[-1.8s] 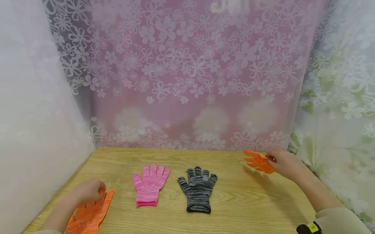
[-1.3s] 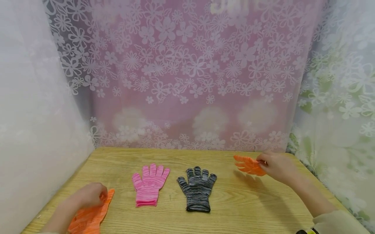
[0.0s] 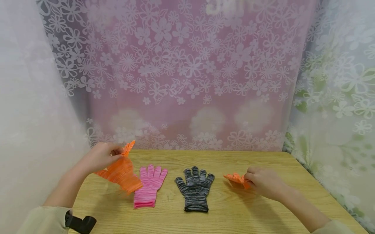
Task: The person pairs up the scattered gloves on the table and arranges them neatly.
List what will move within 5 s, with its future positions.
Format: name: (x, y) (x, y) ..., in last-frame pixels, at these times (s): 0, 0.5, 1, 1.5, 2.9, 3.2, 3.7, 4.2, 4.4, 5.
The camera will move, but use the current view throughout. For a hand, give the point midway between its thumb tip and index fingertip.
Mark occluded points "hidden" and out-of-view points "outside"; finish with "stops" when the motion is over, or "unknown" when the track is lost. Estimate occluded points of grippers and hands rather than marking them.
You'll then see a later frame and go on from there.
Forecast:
orange knit glove: (241, 181) (238, 187) (239, 188) (241, 190) (250, 193) (250, 193) hidden hidden hidden hidden
orange knit glove: (121, 172) (155, 153) (189, 151) (212, 162) (241, 190) (242, 191) (245, 195) stops
left hand: (129, 156) (162, 139) (194, 136) (220, 148) (242, 171) (245, 173) (248, 178) (248, 188) stops
right hand: (249, 182) (246, 195) (243, 203) (243, 206) (252, 199) (253, 202) (257, 204) (261, 205) (261, 205) (260, 194)

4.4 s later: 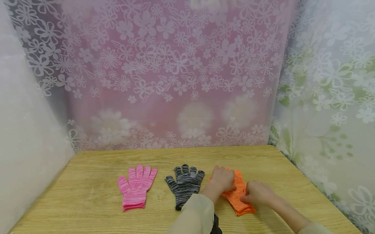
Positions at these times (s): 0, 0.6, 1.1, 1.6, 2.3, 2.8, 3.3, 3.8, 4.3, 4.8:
orange knit glove: (237, 192) (236, 192) (231, 184) stops
left hand: (238, 183) (236, 184) (248, 215) (244, 211) (243, 211) (245, 212) stops
right hand: (250, 198) (249, 188) (245, 184) (245, 183) (247, 185) (248, 184) (247, 178) (247, 184) (248, 185) (250, 186)

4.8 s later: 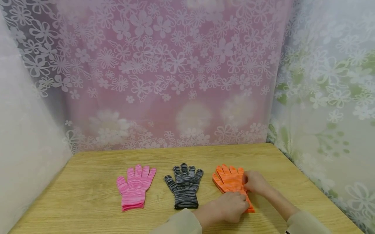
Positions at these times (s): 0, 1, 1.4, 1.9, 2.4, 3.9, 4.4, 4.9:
right hand: (249, 184) (249, 193) (249, 193) (247, 183) (244, 169) (238, 169) (238, 169) (237, 178)

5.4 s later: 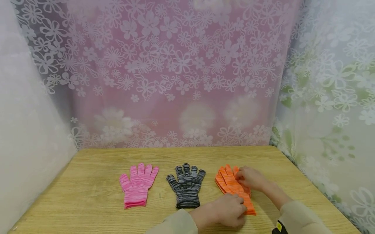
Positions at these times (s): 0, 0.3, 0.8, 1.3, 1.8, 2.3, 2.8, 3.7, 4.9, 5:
left hand: (246, 216) (233, 191) (227, 191) (229, 191) (229, 191) (228, 192) (227, 189) (234, 203) stops
right hand: (240, 180) (243, 181) (243, 209) (245, 209) (249, 208) (249, 211) (244, 211) (234, 172) (224, 170) (224, 169)

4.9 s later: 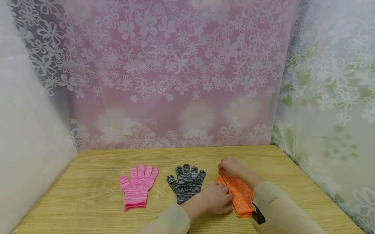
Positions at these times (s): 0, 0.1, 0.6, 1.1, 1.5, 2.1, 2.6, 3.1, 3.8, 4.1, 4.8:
left hand: (235, 204) (235, 204) (235, 205) (243, 208) (242, 212) stops
right hand: (225, 170) (224, 169) (227, 175) (232, 167) (230, 166) (234, 167) (234, 170) (237, 167) (241, 167) stops

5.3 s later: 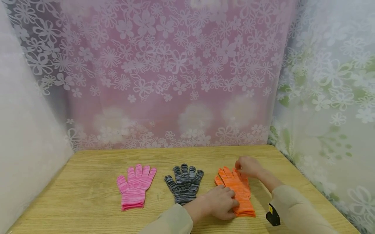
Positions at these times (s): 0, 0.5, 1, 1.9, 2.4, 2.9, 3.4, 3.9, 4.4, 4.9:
left hand: (238, 212) (239, 211) (247, 215) (248, 219) (247, 219) (247, 219) (247, 219) (247, 220) (249, 218) (243, 216)
right hand: (240, 170) (241, 171) (248, 173) (248, 185) (249, 193) (250, 195) (251, 193) (252, 195) (249, 191) (249, 191)

